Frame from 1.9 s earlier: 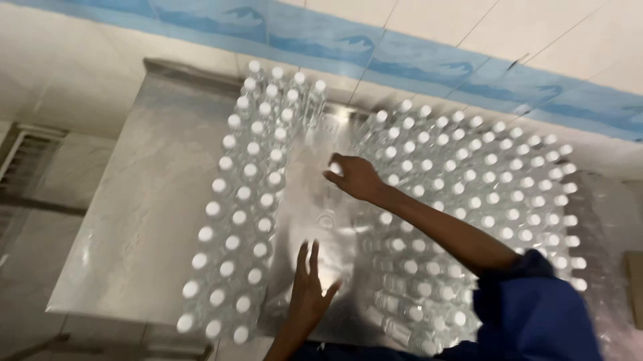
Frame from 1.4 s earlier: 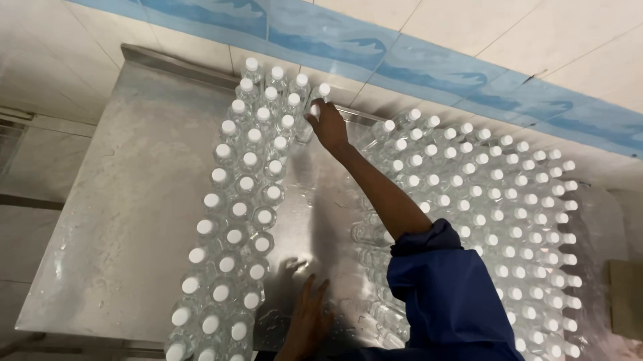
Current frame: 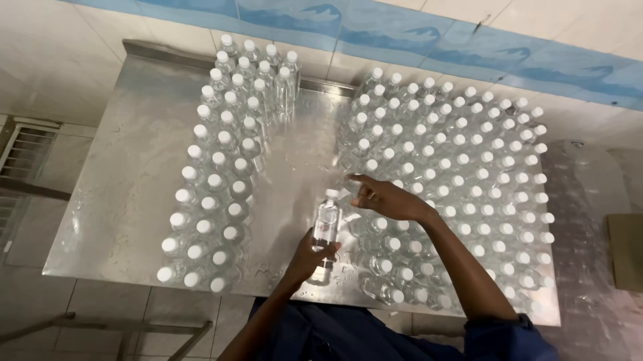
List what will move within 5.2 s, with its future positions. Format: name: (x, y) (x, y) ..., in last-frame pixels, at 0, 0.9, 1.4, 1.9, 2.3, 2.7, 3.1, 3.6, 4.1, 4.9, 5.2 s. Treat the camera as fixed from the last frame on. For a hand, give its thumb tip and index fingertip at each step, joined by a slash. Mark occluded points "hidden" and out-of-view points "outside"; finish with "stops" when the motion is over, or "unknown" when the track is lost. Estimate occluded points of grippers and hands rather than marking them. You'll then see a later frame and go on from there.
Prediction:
clear water bottle with white cap: (325, 224) (314, 240) (317, 246) (332, 256) (338, 279) (345, 302) (340, 274) (343, 314) (337, 259) (329, 237) (297, 201)
left hand: (333, 246)/(325, 228) (327, 265)/(320, 254) (342, 274)/(321, 240) (345, 294)/(332, 246) (341, 303)/(340, 262) (342, 329)/(356, 288) (338, 296)/(341, 256) (343, 341)/(354, 311) (328, 265)/(333, 242) (332, 257)/(325, 227) (319, 222)/(278, 189)
right hand: (356, 206)/(346, 180) (378, 255)/(368, 240) (367, 254)/(359, 234) (364, 261)/(354, 232) (363, 268)/(383, 265) (371, 313)/(380, 283) (373, 241)/(394, 267) (379, 297)/(386, 286) (369, 237)/(371, 240) (334, 215)/(348, 215) (297, 189)/(301, 186)

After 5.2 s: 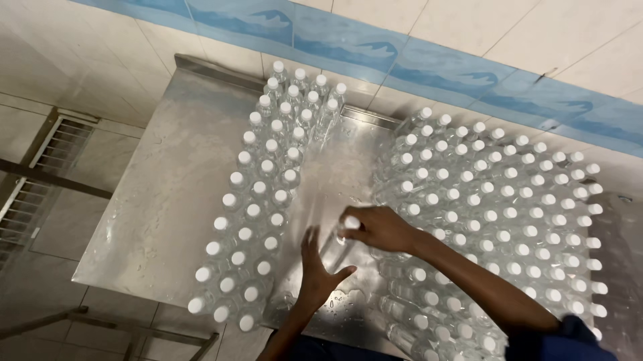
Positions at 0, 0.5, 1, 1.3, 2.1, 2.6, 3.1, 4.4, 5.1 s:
clear water bottle with white cap: (338, 244) (322, 140) stops
clear water bottle with white cap: hidden hidden hidden (380, 226) (350, 269) (334, 268) (337, 271) (323, 270) (329, 274)
left hand: (357, 268)/(316, 225) (354, 293)/(324, 252) (356, 297)/(332, 260) (358, 299)/(339, 263) (363, 292)/(353, 276) (348, 283)/(338, 278) (353, 290)/(345, 284) (339, 285)/(324, 277) (341, 289)/(332, 283)
right hand: (341, 233)/(342, 226) (321, 132)/(327, 122) (376, 184)/(380, 175) (388, 232)/(389, 216) (412, 278)/(406, 249) (431, 332)/(422, 313) (423, 334)/(413, 315) (413, 346)/(405, 325) (411, 352)/(403, 330)

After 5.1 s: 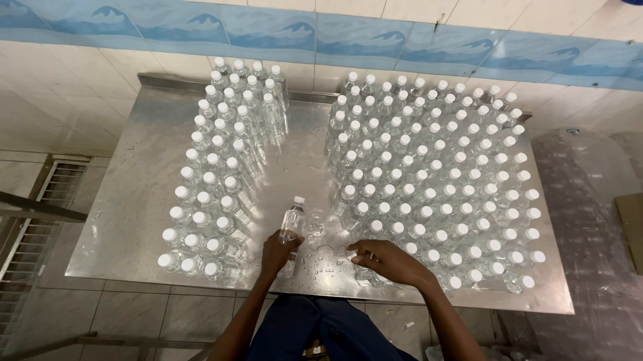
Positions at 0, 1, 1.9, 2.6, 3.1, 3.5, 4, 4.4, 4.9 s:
clear water bottle with white cap: (291, 229) (320, 247) (325, 291) (322, 253) (311, 232) (276, 182) (255, 124) (265, 133) (266, 131)
left hand: (303, 239)/(297, 238) (324, 268)/(318, 235) (319, 318)/(346, 292) (329, 277)/(328, 247) (313, 245)/(316, 223) (313, 216)/(276, 189) (302, 246)/(284, 219) (307, 245)/(294, 226) (305, 247)/(296, 230)
right hand: (352, 261)/(350, 250) (340, 231)/(369, 243) (355, 302)/(371, 270) (347, 239)/(358, 233) (349, 214)/(358, 230) (292, 181)/(297, 175) (262, 125)/(268, 121) (272, 151)/(294, 119) (275, 153)/(290, 122)

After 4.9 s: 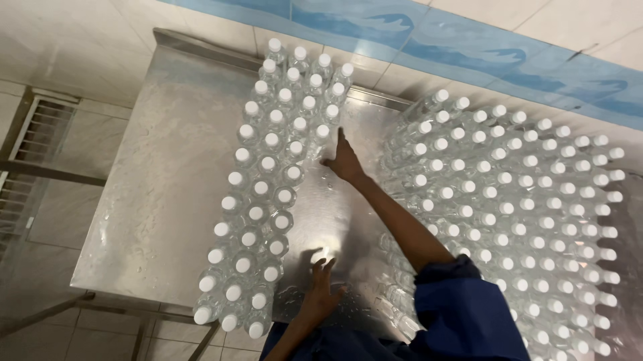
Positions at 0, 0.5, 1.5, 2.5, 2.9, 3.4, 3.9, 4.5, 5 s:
clear water bottle with white cap: hidden (401, 155) (350, 258) (354, 270) (357, 269) (373, 291) (392, 322) (391, 351) (392, 330)
left hand: (347, 286)/(335, 259) (349, 292)/(340, 264) (365, 271)/(350, 252) (365, 287)/(353, 265) (366, 290)/(356, 263) (398, 321)/(372, 269) (398, 341)/(387, 293) outside/(400, 338) (392, 360)/(397, 315)
right hand: (319, 161)/(342, 126) (409, 151)/(412, 142) (446, 275)/(440, 247) (462, 331)/(449, 310) (457, 337)/(443, 313) (450, 356)/(438, 326) (431, 338)/(423, 305) outside/(427, 325) (423, 299)/(445, 329)

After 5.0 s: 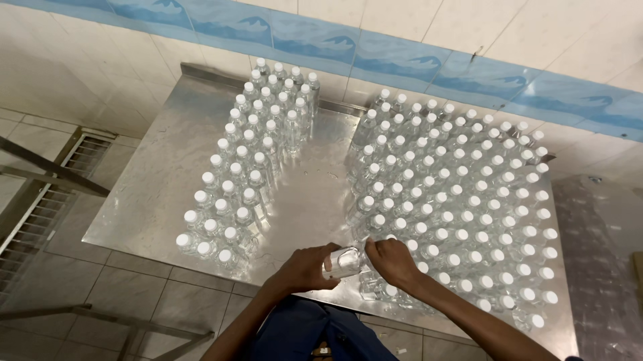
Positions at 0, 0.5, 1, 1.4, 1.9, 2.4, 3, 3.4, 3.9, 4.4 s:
clear water bottle with white cap: (340, 264) (340, 268) (322, 246) (312, 206) (285, 149) stops
clear water bottle with white cap: hidden hidden hidden hidden hidden hidden (323, 181) (328, 213) (311, 228) (315, 226)
left hand: (336, 284)/(343, 249) (340, 291)/(345, 259) (318, 259)/(328, 232) (329, 229)/(299, 188) (308, 246)/(296, 228) (312, 250)/(304, 228) (317, 230)/(300, 197) (335, 231)/(328, 218) (320, 233)/(318, 231) (322, 233)/(321, 230)
right hand: (367, 239)/(386, 265) (368, 245)/(379, 264) (353, 229)/(364, 258) (315, 192)/(322, 188) (283, 141)/(291, 138) (353, 171)/(356, 155) (333, 185)/(335, 177) (341, 193)/(347, 177) (392, 241)/(390, 230) (383, 245)/(379, 235)

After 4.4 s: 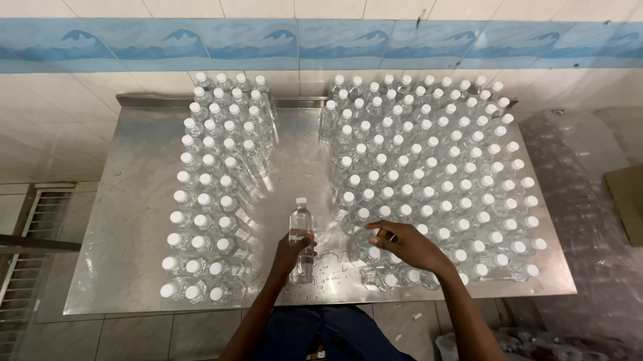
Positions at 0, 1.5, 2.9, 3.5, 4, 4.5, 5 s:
clear water bottle with white cap: (301, 233) (287, 234) (327, 270) (340, 286) (338, 301) (320, 264) (289, 225)
left hand: (310, 238)/(309, 235) (305, 239)/(290, 235) (330, 296)/(327, 257) (342, 310)/(341, 267) (345, 319)/(356, 289) (322, 256)/(332, 249) (312, 239)/(273, 213)
right hand: (372, 240)/(366, 230) (359, 250)/(355, 233) (346, 264)/(369, 259) (366, 264)/(385, 277) (375, 291)/(383, 274) (360, 266)/(375, 273) (285, 212)/(293, 207)

